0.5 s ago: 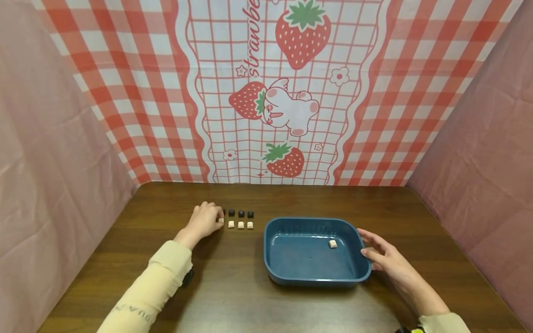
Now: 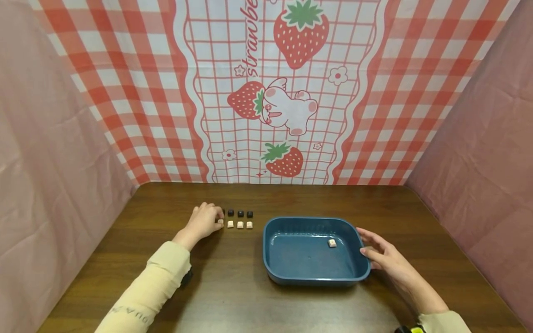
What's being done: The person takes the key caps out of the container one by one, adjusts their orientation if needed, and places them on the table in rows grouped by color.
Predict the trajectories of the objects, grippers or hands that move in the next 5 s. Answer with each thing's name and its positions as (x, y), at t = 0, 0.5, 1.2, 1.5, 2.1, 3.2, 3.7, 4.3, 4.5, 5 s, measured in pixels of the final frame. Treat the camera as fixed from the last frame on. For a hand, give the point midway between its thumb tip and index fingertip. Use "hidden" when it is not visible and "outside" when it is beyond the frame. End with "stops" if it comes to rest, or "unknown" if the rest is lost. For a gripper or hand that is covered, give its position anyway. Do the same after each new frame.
left hand: (228, 221) (235, 215) (265, 210) (283, 210) (319, 229) (337, 246) (338, 248) (330, 250) (330, 250) (331, 243)

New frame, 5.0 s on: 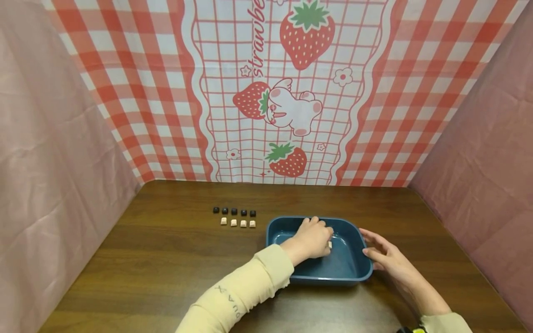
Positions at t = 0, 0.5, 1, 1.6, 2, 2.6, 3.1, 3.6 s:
white key cap: (330, 245) (323, 230) (308, 222) (280, 213) (260, 209) (225, 209) (216, 218) (216, 221)
left hand: (333, 243) (325, 230) (310, 221) (282, 212) (262, 209) (228, 209) (219, 217) (220, 219)

